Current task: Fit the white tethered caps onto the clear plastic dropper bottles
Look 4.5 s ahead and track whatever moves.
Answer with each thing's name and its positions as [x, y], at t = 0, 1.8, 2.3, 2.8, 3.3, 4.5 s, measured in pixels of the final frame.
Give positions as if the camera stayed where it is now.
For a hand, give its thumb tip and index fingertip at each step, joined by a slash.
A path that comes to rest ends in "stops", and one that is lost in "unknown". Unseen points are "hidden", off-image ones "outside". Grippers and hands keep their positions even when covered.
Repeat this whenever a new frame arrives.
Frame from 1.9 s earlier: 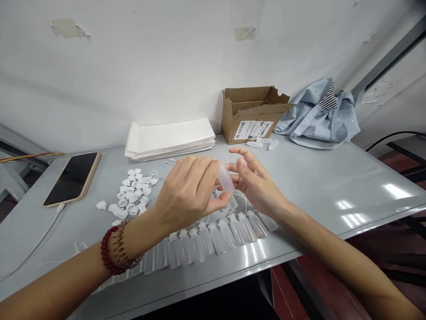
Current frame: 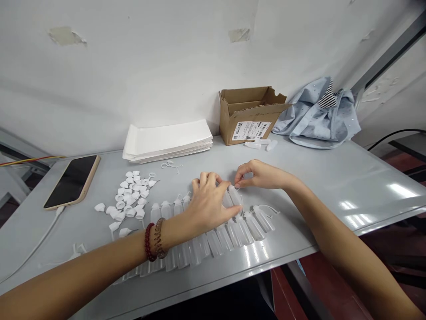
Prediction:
clear plastic dropper bottle: [272, 145] [271, 147] [283, 148] [271, 145] [170, 188] [156, 198]
white cap tether: [170, 164] [169, 165] [169, 170] [174, 162] [174, 172] [173, 192]
left hand: [240, 208]/[231, 190] [163, 168]/[166, 166] [168, 174]/[166, 176] [173, 174]/[175, 176] [173, 189]/[175, 178] [184, 199]/[187, 186]
right hand: [236, 186]/[236, 189] [264, 146]/[265, 141] [277, 148]/[278, 145] [267, 142]/[267, 138] [199, 194]/[191, 184] [191, 198]/[189, 194]

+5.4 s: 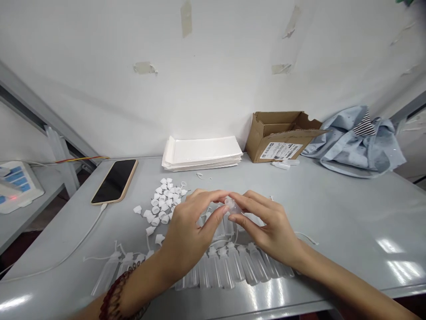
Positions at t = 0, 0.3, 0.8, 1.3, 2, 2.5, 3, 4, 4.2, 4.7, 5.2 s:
clear plastic dropper bottle: [233, 206] [236, 211] [236, 215] [238, 214] [238, 220] [272, 210] [276, 216] [278, 217] [277, 216] [279, 216] [274, 216]
white cap tether: [227, 201] [230, 194] [232, 196] [238, 197] [236, 201] [275, 194] [275, 201] [275, 202] [276, 202] [279, 205] [279, 206]
left hand: [224, 205]/[232, 195] [229, 217]/[234, 199] [234, 220]/[233, 197] [236, 222]/[236, 195] [236, 231]/[238, 204] [278, 224]/[268, 199] [284, 228]/[271, 211] [287, 229]/[270, 210] [287, 228]/[269, 210] [286, 227]/[268, 211] [284, 226]/[267, 202]
right hand: [235, 214]/[226, 194] [231, 209]/[227, 196] [244, 197]/[237, 209] [253, 186]/[239, 198] [241, 205]/[237, 215] [285, 195]/[283, 200] [289, 203]/[289, 207] [278, 204]/[271, 206] [277, 203]/[272, 207] [280, 205]/[272, 207] [286, 181]/[278, 184]

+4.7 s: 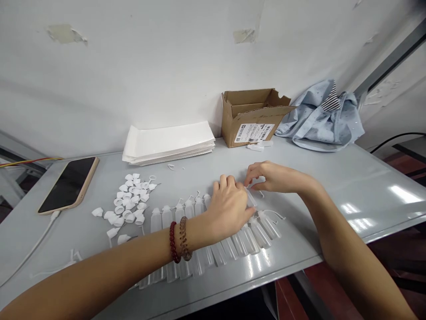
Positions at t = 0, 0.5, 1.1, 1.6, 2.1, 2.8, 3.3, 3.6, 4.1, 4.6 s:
clear plastic dropper bottle: hidden [265, 144] [259, 148] [257, 150] [178, 168] [167, 186] [171, 186] [198, 157] [183, 197] [181, 204]
white cap tether: [171, 167] [171, 167] [171, 167] [179, 171] [178, 181] [176, 180] [161, 174] [153, 177] [187, 197] [184, 198]
left hand: [256, 208]/[241, 195] [252, 208]/[238, 187] [157, 175]/[163, 170] [169, 168]/[173, 172] [158, 177]/[164, 171] [161, 188]/[171, 181] [163, 183]/[163, 195] [160, 183]/[160, 194] [179, 202]/[182, 212] [178, 204]/[184, 213]
right hand: [252, 187]/[245, 190] [257, 164]/[250, 167] [259, 150]/[252, 149] [250, 151]/[248, 149] [197, 175]/[185, 166] [187, 191]/[179, 181] [189, 195]/[180, 184] [212, 170]/[201, 154] [187, 201]/[183, 209] [183, 217]/[192, 222]

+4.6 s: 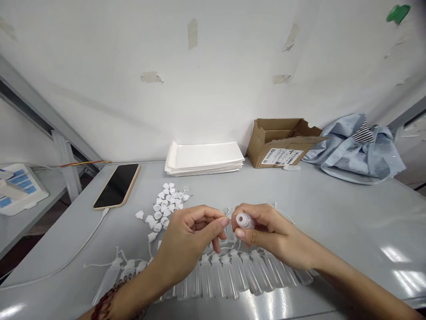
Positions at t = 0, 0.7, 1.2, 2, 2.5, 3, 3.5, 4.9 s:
clear plastic dropper bottle: [244, 220] [235, 227] [235, 223] [243, 211] [252, 211] [258, 219] [288, 193] [292, 219]
white cap tether: [227, 213] [229, 223] [228, 222] [231, 189] [239, 189] [254, 188] [289, 185] [282, 206]
left hand: [227, 219]/[230, 228] [234, 229]/[230, 225] [236, 224]/[237, 219] [229, 219]/[220, 183] [244, 211]/[249, 201] [264, 200]/[264, 209] [298, 186]/[295, 194] [266, 206]/[272, 215]
right hand: [234, 232]/[239, 238] [230, 233]/[230, 242] [230, 229]/[231, 238] [238, 216]/[225, 195] [256, 206]/[245, 216] [263, 197]/[259, 225] [291, 196]/[292, 188] [296, 216]/[290, 212]

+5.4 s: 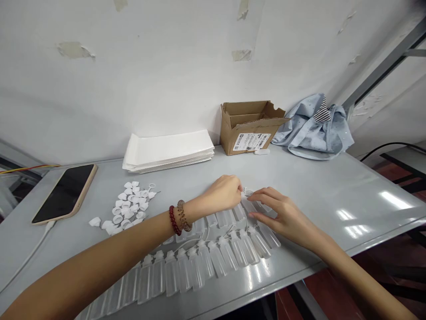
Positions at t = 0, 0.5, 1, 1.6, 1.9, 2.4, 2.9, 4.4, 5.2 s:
clear plastic dropper bottle: [262, 151] [262, 151] [262, 151] [265, 156] [265, 155] [263, 153] [248, 165] [162, 227] [167, 228]
white cap tether: [152, 185] [152, 185] [152, 185] [150, 186] [152, 190] [156, 196] [164, 200] [177, 202] [177, 208]
left hand: [235, 194]/[242, 201] [236, 193]/[246, 197] [226, 189]/[239, 190] [140, 185]/[152, 183] [146, 186]/[155, 189] [144, 187]/[150, 190] [143, 197]/[148, 184] [165, 232]/[170, 230] [162, 236]/[168, 222]
right hand: [252, 212]/[246, 202] [252, 215]/[248, 205] [255, 201]/[252, 195] [262, 157]/[258, 154] [262, 157]/[260, 149] [265, 153]/[262, 150] [239, 168]/[238, 164] [183, 229]/[163, 224] [183, 229]/[165, 224]

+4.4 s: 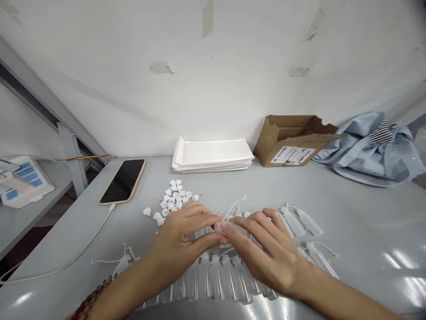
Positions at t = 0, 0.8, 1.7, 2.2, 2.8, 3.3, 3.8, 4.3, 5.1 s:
clear plastic dropper bottle: [223, 228] [227, 231] [226, 232] [227, 233] [300, 200] [321, 209] [333, 216] [332, 219] [326, 222]
white cap tether: [234, 206] [233, 213] [237, 207] [233, 207] [292, 182] [307, 201] [324, 191] [322, 202] [310, 205]
left hand: [227, 235]/[229, 234] [223, 238]/[229, 225] [225, 244]/[228, 219] [224, 236]/[228, 234] [220, 229]/[227, 214] [217, 223]/[219, 205] [217, 220]/[218, 204] [214, 216]/[214, 201] [210, 211]/[206, 197]
right hand: [240, 235]/[226, 226] [239, 235]/[225, 226] [249, 241]/[236, 235] [244, 243]/[231, 233] [292, 204]/[285, 195] [315, 210]/[309, 205] [327, 214]/[316, 206] [319, 216]/[313, 211] [335, 235]/[328, 200]

